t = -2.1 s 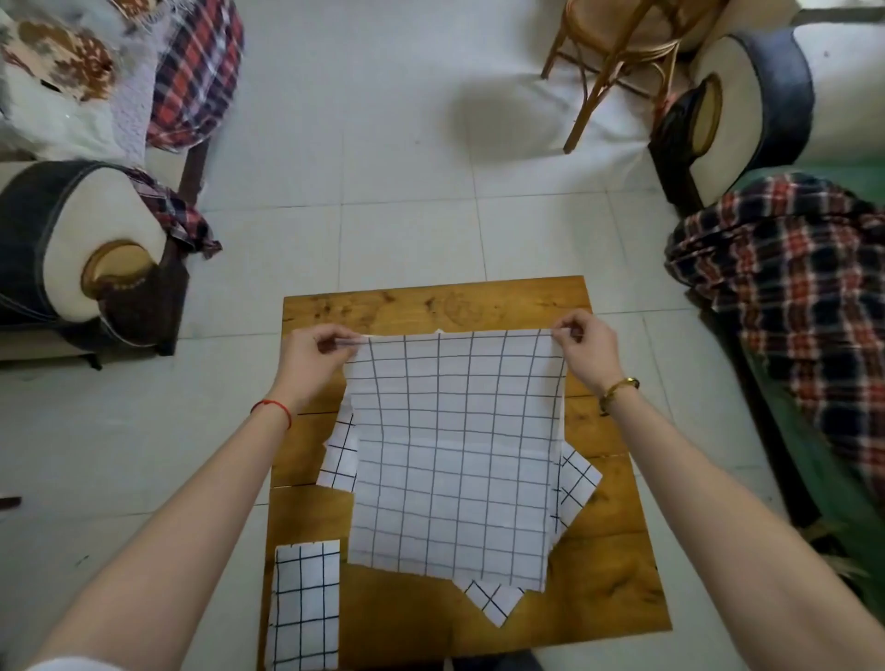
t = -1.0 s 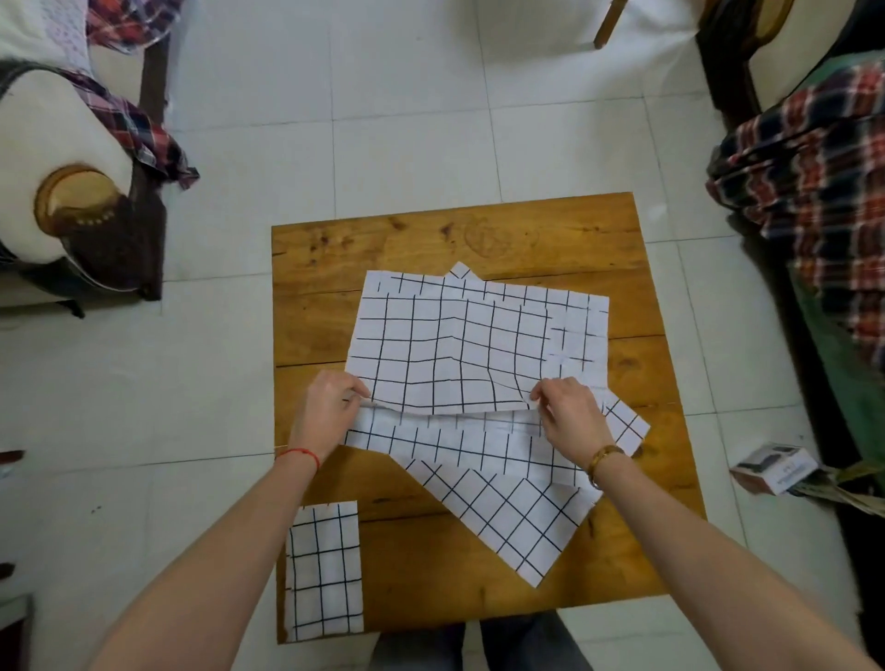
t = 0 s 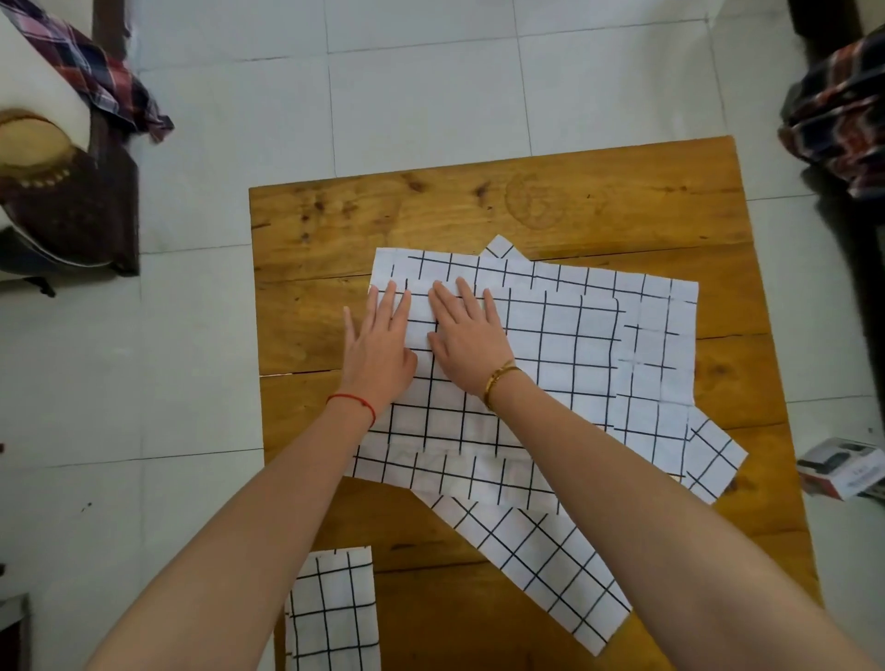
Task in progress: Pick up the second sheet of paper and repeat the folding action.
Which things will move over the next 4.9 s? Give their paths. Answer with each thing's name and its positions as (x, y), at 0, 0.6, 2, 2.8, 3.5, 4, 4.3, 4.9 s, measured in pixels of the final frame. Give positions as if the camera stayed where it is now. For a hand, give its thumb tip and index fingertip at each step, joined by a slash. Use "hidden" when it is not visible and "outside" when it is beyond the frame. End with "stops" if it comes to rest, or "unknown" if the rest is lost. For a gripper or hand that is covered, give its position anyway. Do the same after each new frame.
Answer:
white grid-patterned sheet: (495, 371) (497, 373) (485, 375) (542, 372) (544, 382) stops
left hand: (408, 346)/(404, 288) (408, 348)/(404, 289) (385, 386)/(361, 368) (555, 394)/(548, 333) (482, 373)/(484, 326) (489, 359)/(490, 297) (492, 360)/(491, 299) (491, 363)/(487, 311)
right hand: (431, 332)/(434, 289) (582, 340)/(597, 305) (490, 404)/(497, 347) (593, 346)/(566, 362) (608, 358)/(614, 348) (520, 345)/(514, 300) (530, 342)/(532, 301) (553, 354)/(547, 316)

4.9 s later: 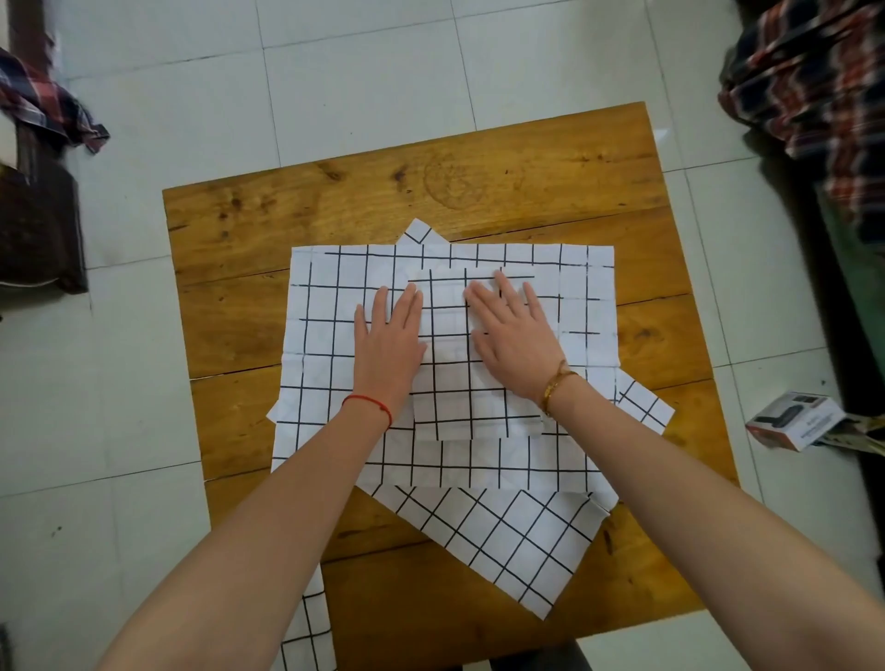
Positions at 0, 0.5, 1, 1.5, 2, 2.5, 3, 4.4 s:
white grid-patterned sheet: (476, 356) (471, 358) (471, 356) (472, 354) (470, 353) (459, 358) (472, 401) (475, 404)
left hand: (422, 344)/(414, 292) (399, 432)/(411, 385) (408, 463)/(420, 432) (416, 358)/(401, 347) (411, 356)/(403, 342) (394, 361)/(390, 347) (388, 382)/(405, 380) (432, 437)/(420, 383)
right hand: (475, 329)/(471, 292) (468, 341)/(466, 301) (474, 334)/(476, 292) (541, 343)/(551, 346) (526, 343)/(532, 345) (512, 351)/(518, 353) (546, 364)/(508, 364) (507, 403)/(505, 362)

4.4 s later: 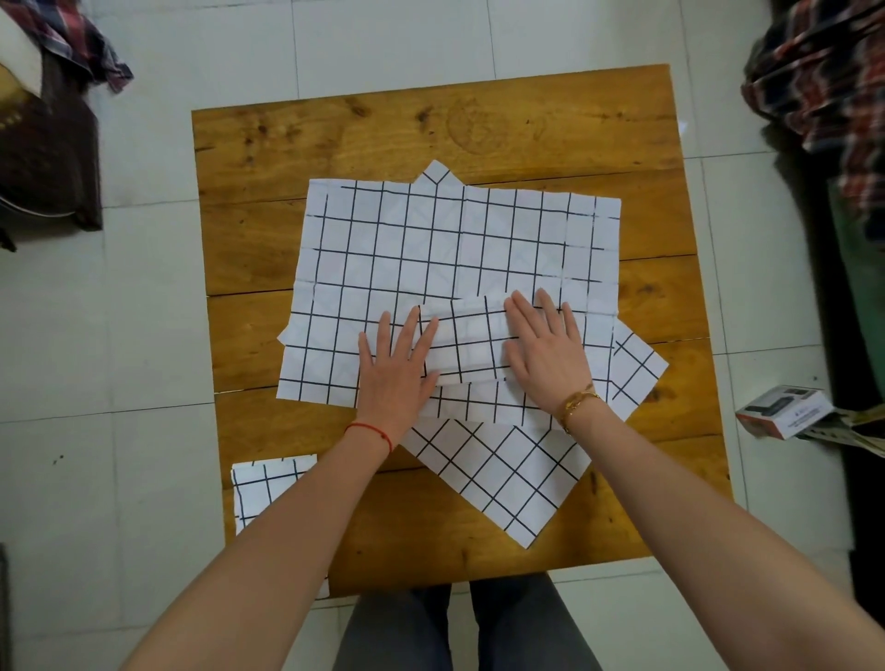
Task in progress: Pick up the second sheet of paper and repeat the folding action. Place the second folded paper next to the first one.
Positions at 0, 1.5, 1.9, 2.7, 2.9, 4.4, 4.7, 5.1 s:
white grid-patterned sheet: (480, 340) (477, 339) (477, 342) (386, 436) (375, 467) (370, 523) stops
white grid-patterned sheet: (456, 295) (456, 295) (456, 295) (456, 295) (456, 295) (456, 295) (461, 301) (475, 289)
left hand: (435, 368)/(428, 316) (430, 366)/(410, 371) (432, 365)/(421, 369) (350, 432)/(315, 398) (335, 459)/(305, 416) (287, 403)/(298, 375) (301, 398)/(314, 369) (335, 402)/(342, 364)
right hand: (511, 339)/(512, 304) (495, 293)/(491, 282) (496, 298)/(496, 296) (434, 430)/(428, 420) (419, 481)/(420, 482) (395, 402)/(395, 391) (390, 403)/(389, 385) (428, 377)/(426, 379)

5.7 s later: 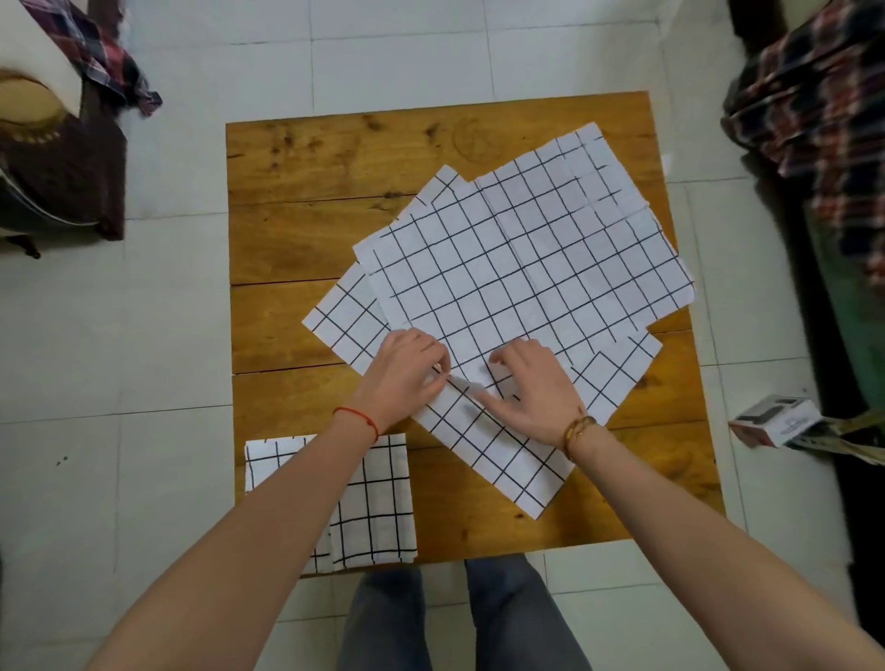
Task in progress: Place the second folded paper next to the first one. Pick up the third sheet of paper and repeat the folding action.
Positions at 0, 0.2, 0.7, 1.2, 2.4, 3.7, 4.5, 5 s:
white grid-patterned sheet: (523, 263) (530, 262) (560, 250) (575, 211) (600, 163) (487, 300) (457, 282) (453, 300)
left hand: (446, 371)/(446, 368) (471, 369)/(467, 370) (458, 300)/(460, 298) (430, 110)/(433, 109) unknown
right hand: (480, 388)/(494, 366) (483, 379)/(488, 379) (617, 283)/(618, 290) outside unknown

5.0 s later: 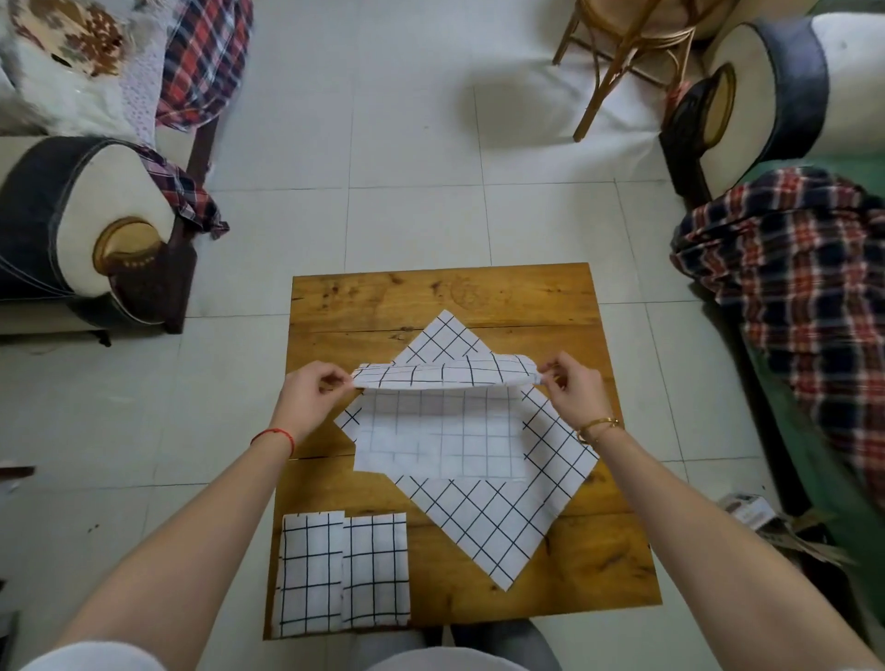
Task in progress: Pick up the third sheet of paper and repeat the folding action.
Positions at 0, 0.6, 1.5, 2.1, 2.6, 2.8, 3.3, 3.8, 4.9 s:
left hand: (353, 385)/(353, 383) (352, 452)/(366, 452) (368, 369)/(360, 367) (373, 372)/(369, 373) (385, 389)/(382, 369) (393, 397)/(389, 367) (394, 400)/(384, 364) (395, 401)/(384, 365) (374, 410)/(359, 411)
right hand: (546, 376)/(540, 373) (521, 456)/(513, 450) (510, 364)/(515, 377) (524, 360)/(524, 368) (469, 373)/(468, 361) (421, 388)/(421, 365) (415, 391)/(413, 364) (502, 382)/(511, 360) (453, 424)/(455, 387)

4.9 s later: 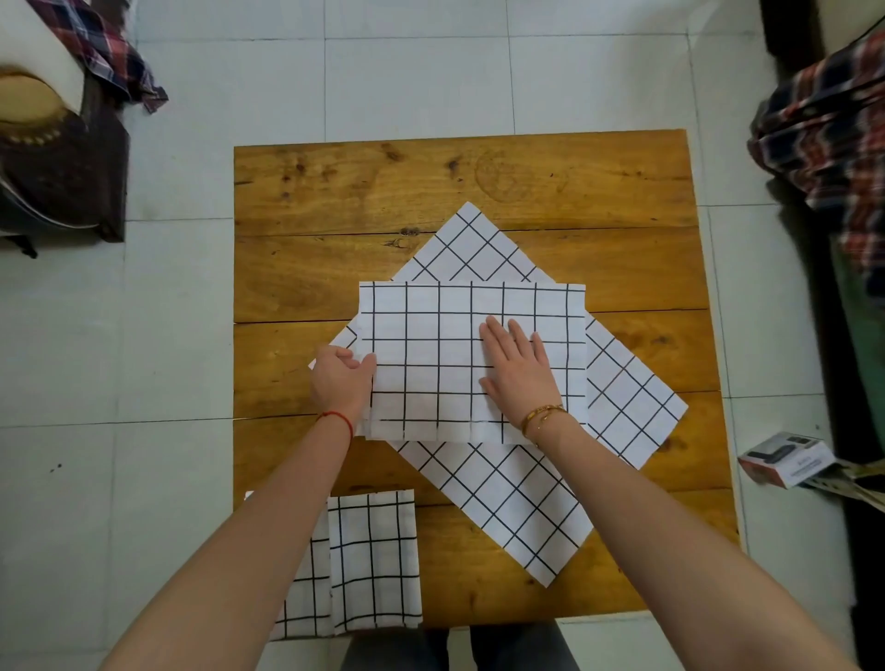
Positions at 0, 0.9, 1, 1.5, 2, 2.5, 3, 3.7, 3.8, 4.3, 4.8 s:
white grid-patterned sheet: (473, 362) (465, 365) (463, 364) (492, 358) (499, 365) stops
left hand: (370, 353)/(348, 353) (376, 352)/(352, 328) (381, 349)/(362, 323) (492, 353)/(485, 309) (514, 378)/(507, 340) (441, 353)/(443, 302) (457, 345)/(450, 281) (454, 346)/(454, 298) (453, 352)/(452, 306) (431, 444)/(440, 405) (434, 448)/(441, 424)
right hand: (483, 373)/(487, 321) (468, 380)/(474, 320) (458, 380)/(466, 321) (504, 344)/(499, 340) (547, 350)/(549, 359) (514, 328)/(517, 305) (476, 335)/(478, 288) (491, 328)/(491, 293) (488, 329)/(489, 294) (493, 333)/(487, 295) (520, 328)/(520, 301)

